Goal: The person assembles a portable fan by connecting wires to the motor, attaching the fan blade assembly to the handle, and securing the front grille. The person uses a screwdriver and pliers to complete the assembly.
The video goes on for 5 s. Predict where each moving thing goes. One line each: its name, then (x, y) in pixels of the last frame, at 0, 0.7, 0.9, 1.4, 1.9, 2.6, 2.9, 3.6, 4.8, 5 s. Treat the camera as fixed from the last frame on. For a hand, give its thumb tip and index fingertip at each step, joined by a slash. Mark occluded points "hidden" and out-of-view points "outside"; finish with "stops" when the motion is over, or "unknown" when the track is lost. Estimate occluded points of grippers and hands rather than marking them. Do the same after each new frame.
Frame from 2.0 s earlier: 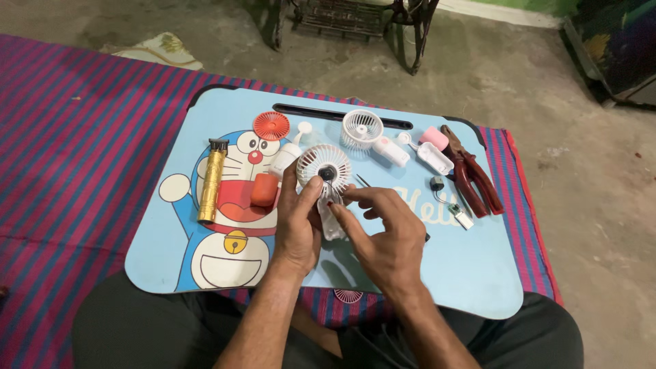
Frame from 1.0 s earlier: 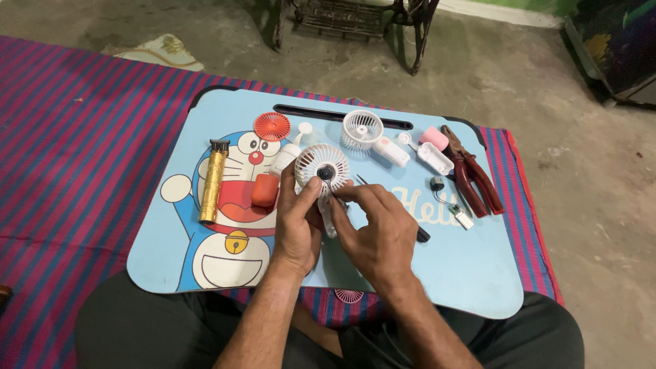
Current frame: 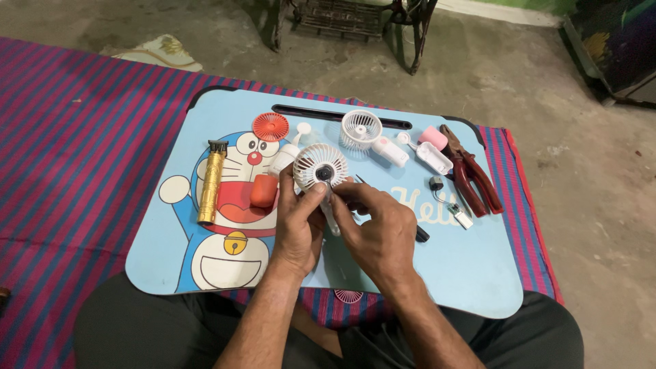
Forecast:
right hand: (332, 199)/(339, 184) (328, 205)/(334, 192) (337, 205)/(345, 191) (338, 224)/(350, 196) (347, 215)/(351, 200) (333, 222)/(344, 206) (352, 194)/(362, 182) (343, 182)/(350, 164) (344, 187)/(352, 170) (344, 186)/(353, 172)

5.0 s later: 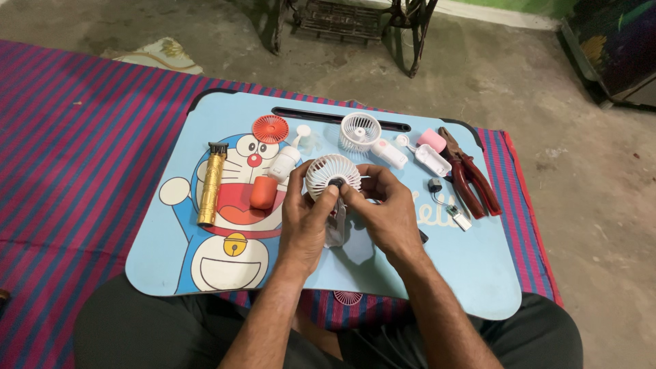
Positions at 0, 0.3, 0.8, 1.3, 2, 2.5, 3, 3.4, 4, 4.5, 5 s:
left hand: (333, 190)/(322, 164) (334, 190)/(323, 166) (334, 190)/(326, 166) (332, 189)/(324, 166) (335, 192)/(327, 168) (333, 192)/(326, 167) (322, 183)/(318, 166) (315, 184)/(318, 161) (326, 188)/(320, 161) (339, 198)/(322, 165) (335, 194)/(316, 168)
right hand: (345, 189)/(355, 175) (346, 188)/(354, 176) (346, 191)/(353, 178) (346, 189)/(354, 174) (349, 189)/(353, 175) (347, 189)/(352, 176) (355, 188)/(364, 167) (345, 219)/(356, 198) (344, 209)/(349, 197) (343, 210)/(350, 201) (354, 221)/(360, 204)

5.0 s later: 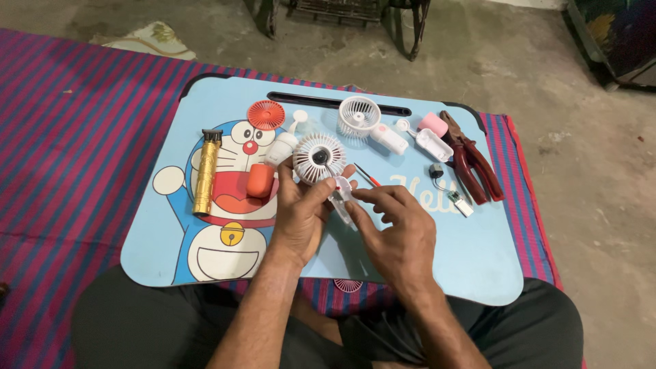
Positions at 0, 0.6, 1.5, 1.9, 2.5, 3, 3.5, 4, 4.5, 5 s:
left hand: (330, 180)/(311, 154) (333, 181)/(310, 152) (326, 180)/(313, 151) (328, 179)/(322, 155) (332, 180)/(329, 152) stops

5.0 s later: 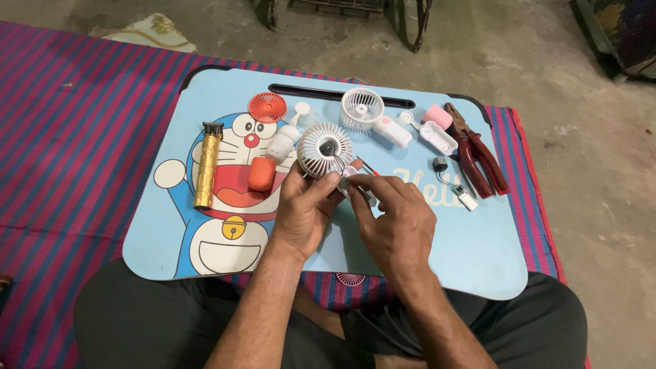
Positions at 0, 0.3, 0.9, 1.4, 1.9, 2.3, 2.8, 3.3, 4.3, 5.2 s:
right hand: (350, 191)/(355, 178) (350, 192)/(354, 180) (349, 198)/(354, 178) (349, 201)/(355, 179) (350, 205)/(352, 184) (351, 206)/(353, 181) (353, 204)/(356, 180) stops

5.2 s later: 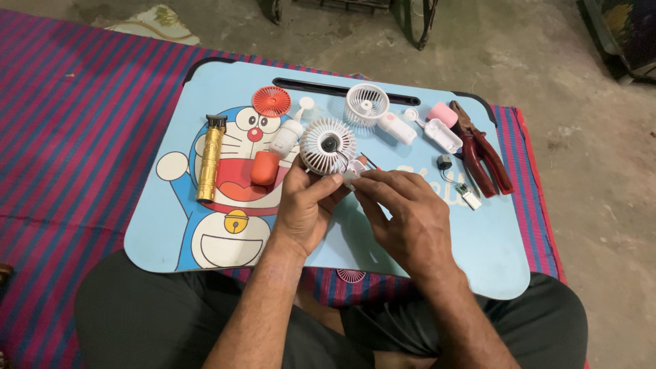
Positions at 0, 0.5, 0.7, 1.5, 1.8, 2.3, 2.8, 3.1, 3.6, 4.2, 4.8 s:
white mini fan with open handle and wired motor: (335, 159) (334, 160) (335, 159) (346, 153) (354, 156) (352, 166) (351, 161) (350, 158) (351, 155) stops
left hand: (337, 177)/(333, 146) (338, 176)/(333, 146) (338, 177)/(333, 146) (345, 170)/(338, 147) (354, 174)/(340, 152) (348, 179)/(321, 162) (340, 188)/(337, 170) (346, 188)/(343, 169) (347, 184)/(345, 167) (348, 182)/(346, 167) (349, 178)/(346, 164)
right hand: (360, 194)/(358, 179) (363, 199)/(356, 182) (363, 198)/(358, 182) (366, 196)/(367, 176) (372, 197)/(373, 178) (366, 206)/(366, 187) (363, 200)/(364, 181) (362, 199)/(363, 179) (361, 197)/(361, 175) stops

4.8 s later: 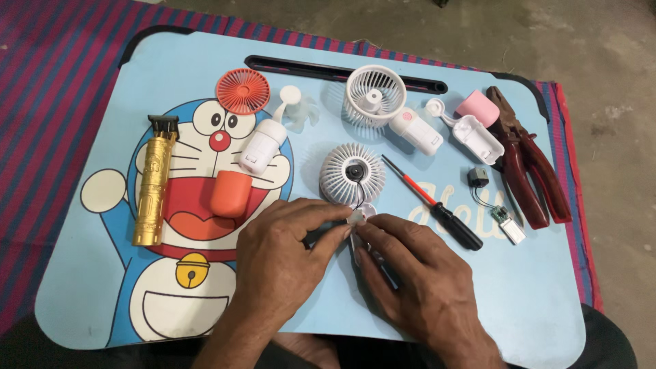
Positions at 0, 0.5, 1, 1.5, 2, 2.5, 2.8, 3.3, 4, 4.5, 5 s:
right hand: (363, 256)/(363, 226) (363, 257)/(364, 225) (361, 256)/(363, 229) (363, 257)/(362, 229) (362, 259)/(363, 228) (363, 261)/(373, 224) (361, 264)/(372, 219) (362, 251)/(374, 223) (363, 253)/(376, 217) (358, 249)/(368, 218) (366, 244)/(368, 218)

